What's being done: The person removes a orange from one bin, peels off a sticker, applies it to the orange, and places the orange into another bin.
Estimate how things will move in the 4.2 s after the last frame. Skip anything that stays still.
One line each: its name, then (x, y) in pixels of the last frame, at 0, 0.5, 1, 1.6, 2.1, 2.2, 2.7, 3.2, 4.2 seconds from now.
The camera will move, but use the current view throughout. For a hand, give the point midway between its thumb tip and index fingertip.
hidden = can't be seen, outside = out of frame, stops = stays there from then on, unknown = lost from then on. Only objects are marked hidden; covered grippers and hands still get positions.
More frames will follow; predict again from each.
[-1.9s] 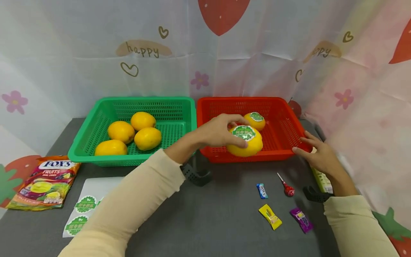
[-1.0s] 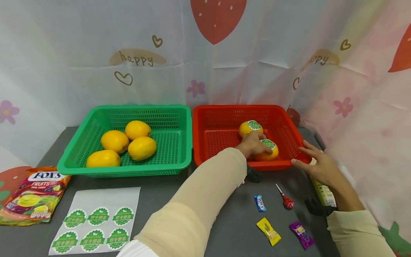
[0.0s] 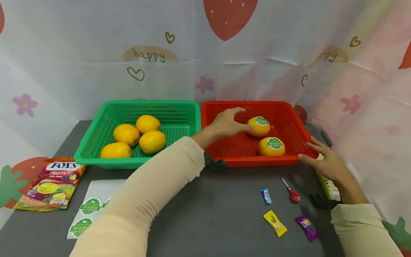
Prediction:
left hand: (244, 119) (207, 114) (149, 116) (105, 135) (98, 144) stops
right hand: (293, 146) (293, 147) (293, 147) (293, 147) (292, 147) (292, 147) (289, 133) (247, 104) (159, 121)

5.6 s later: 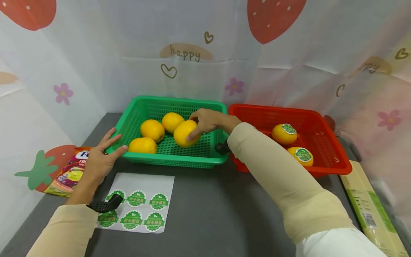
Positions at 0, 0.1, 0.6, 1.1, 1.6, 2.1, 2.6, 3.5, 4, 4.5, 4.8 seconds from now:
yellow-orange citrus fruit: (186, 133) (189, 132) (215, 152) (231, 193) stops
round green and white sticker: (159, 201) (159, 201) (159, 201) (159, 201) (159, 201) (159, 201) (159, 201) (161, 195) (177, 187) (217, 187) (231, 189)
left hand: (127, 139) (127, 139) (128, 139) (127, 139) (124, 134) (150, 169) (163, 184) (161, 182) (175, 175) (215, 174) (227, 175)
right hand: (187, 132) (188, 130) (212, 145) (227, 182) (228, 186) stops

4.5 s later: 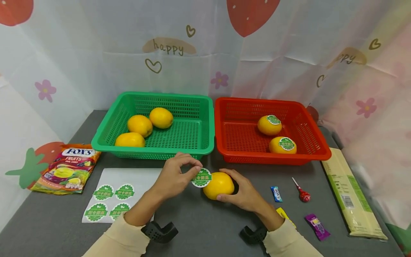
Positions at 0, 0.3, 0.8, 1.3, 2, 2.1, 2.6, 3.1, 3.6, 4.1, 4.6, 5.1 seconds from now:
yellow-orange citrus fruit: (218, 186) (218, 185) (219, 186) (219, 185) (218, 185) (218, 185) (218, 185) (219, 185) (220, 184) (230, 181) (255, 128) (257, 139)
round green and white sticker: (201, 177) (215, 179) (220, 182) (220, 182) (219, 182) (219, 182) (218, 182) (218, 182) (220, 180) (231, 173) (254, 120) (259, 133)
left hand: (200, 165) (212, 166) (217, 169) (222, 176) (216, 170) (215, 169) (214, 170) (221, 178) (222, 180) (233, 175) (254, 126) (257, 136)
right hand: (215, 179) (215, 179) (215, 179) (215, 180) (216, 176) (218, 176) (227, 171) (291, 139) (307, 145) stops

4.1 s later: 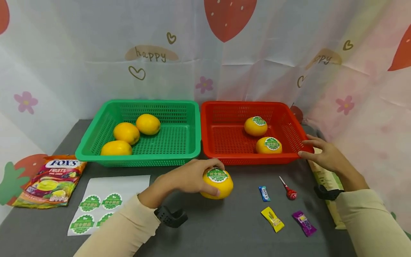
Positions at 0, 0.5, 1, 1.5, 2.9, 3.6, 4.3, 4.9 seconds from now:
yellow-orange citrus fruit: (216, 183) (239, 130) (244, 140) (243, 146) stops
round green and white sticker: (217, 175) (237, 123) (245, 135) (245, 142) (244, 136) stops
left hand: (219, 177) (238, 128) (243, 137) (243, 138) (104, 131) (98, 146) stops
right hand: (291, 146) (291, 146) (291, 146) (291, 146) (290, 146) (285, 127) (201, 84) (156, 108)

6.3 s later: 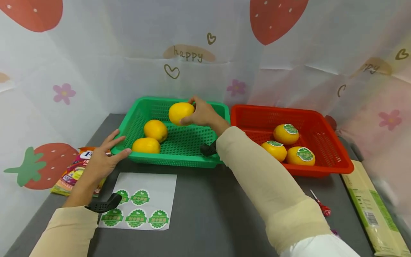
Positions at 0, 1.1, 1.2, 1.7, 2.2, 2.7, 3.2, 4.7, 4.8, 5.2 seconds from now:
yellow-orange citrus fruit: (182, 114) (227, 189) (226, 192) stops
round green and white sticker: (140, 197) (140, 197) (140, 197) (140, 197) (140, 197) (142, 195) (145, 188) (231, 193) stops
left hand: (130, 142) (130, 140) (130, 139) (140, 167) (149, 182) (148, 184) (146, 176) (229, 179) (230, 179) (231, 189)
right hand: (183, 115) (227, 185) (226, 187) stops

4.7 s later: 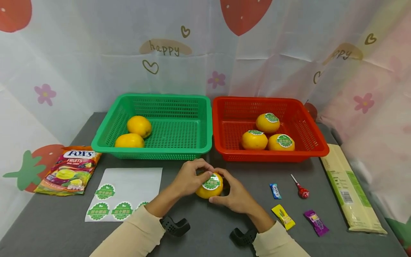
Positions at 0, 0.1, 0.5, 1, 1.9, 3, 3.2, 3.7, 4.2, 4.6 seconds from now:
yellow-orange citrus fruit: (209, 185) (209, 184) (208, 184) (207, 184) (208, 182) (225, 175) (239, 128) (239, 120) stops
round green and white sticker: (211, 182) (211, 182) (210, 183) (206, 181) (208, 177) (227, 167) (240, 121) (241, 113) stops
left hand: (210, 169) (211, 169) (213, 179) (209, 172) (206, 169) (228, 167) (239, 128) (238, 117) (241, 113) (234, 91)
right hand: (208, 180) (208, 180) (208, 180) (208, 175) (258, 147) (303, 143) stops

